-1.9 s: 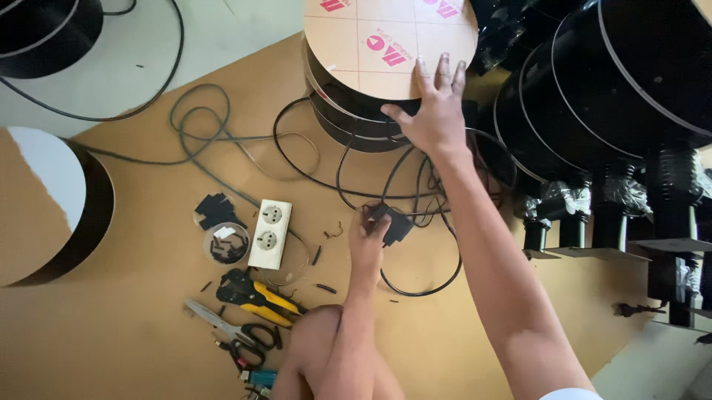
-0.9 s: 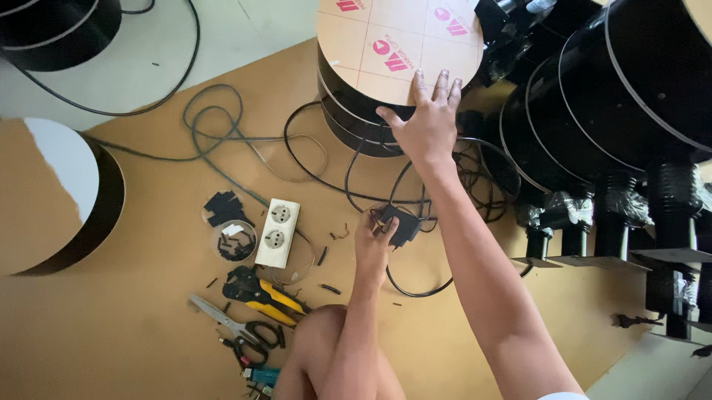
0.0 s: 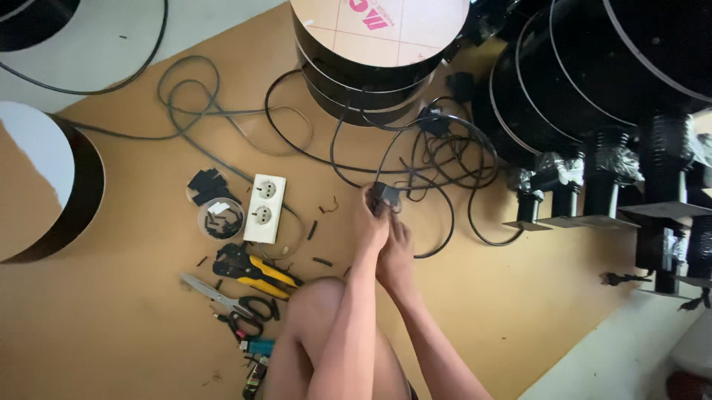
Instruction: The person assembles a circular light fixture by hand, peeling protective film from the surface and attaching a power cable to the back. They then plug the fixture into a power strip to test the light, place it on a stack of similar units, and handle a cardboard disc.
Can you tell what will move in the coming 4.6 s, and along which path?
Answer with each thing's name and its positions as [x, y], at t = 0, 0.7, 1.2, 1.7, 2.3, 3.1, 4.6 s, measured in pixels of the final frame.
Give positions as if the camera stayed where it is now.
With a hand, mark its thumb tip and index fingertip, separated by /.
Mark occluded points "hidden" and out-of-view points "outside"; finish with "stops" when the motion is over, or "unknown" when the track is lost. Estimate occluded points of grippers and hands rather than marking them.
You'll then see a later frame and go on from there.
black power adapter with cord: [386, 194] [432, 166] stops
round light fixture with torn brown film: [33, 181] [33, 181] [33, 181] [33, 181] [33, 181] [33, 181] [31, 247]
left hand: [385, 199]/[370, 184] [401, 210]/[396, 204] [395, 204]/[393, 197] [394, 200]/[392, 195] [363, 217]/[370, 207] outside/[258, 383] [79, 279]/[24, 270]
right hand: [381, 248]/[382, 210] [416, 188]/[414, 172] [458, 92]/[458, 102] [479, 107]/[472, 106] [388, 260]/[382, 265] [239, 218]/[245, 204] [153, 308]/[148, 278]

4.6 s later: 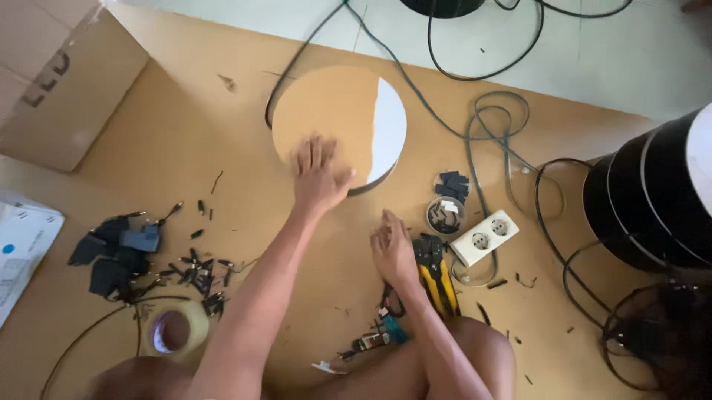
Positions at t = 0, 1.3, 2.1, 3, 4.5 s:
round light fixture with torn brown film: [339, 129] [332, 182] [393, 148] [386, 148] [322, 211]
left hand: [352, 172]/[333, 140] [287, 223]/[265, 206] [348, 259]/[346, 234] [248, 156]/[236, 139] [248, 211]/[231, 185]
right hand: [374, 231]/[386, 209] [372, 207]/[395, 201] [456, 201]/[437, 200] [427, 208]/[423, 189] [387, 245]/[392, 207]

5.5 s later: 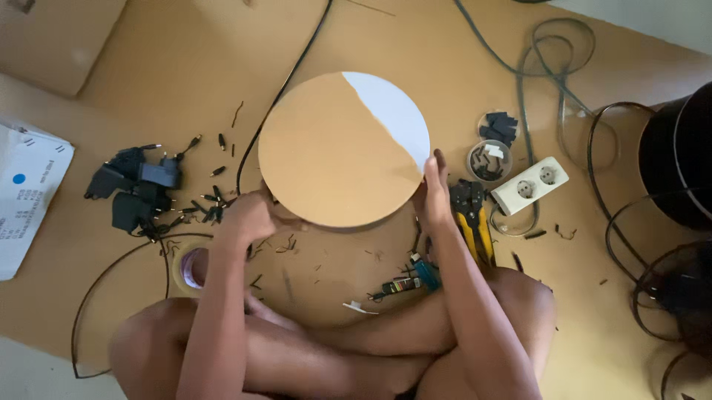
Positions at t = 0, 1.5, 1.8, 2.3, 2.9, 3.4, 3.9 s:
round light fixture with torn brown film: [345, 151] [364, 109] stops
black power cable of the torn-film fixture: [270, 109] [268, 143] [264, 133] [309, 174] [351, 261] [347, 283] [320, 258]
left hand: [304, 227]/[271, 195] [285, 178]/[268, 162] [285, 192]/[283, 195] [327, 276]/[333, 261] [268, 225]/[268, 221] [293, 322]/[275, 259] [193, 212]/[193, 209]
right hand: [432, 160]/[434, 150] [360, 236]/[368, 197] [337, 265]/[333, 229] [336, 251]/[321, 248] [459, 247]/[452, 234] [383, 244]/[384, 239] [448, 238]/[436, 232]

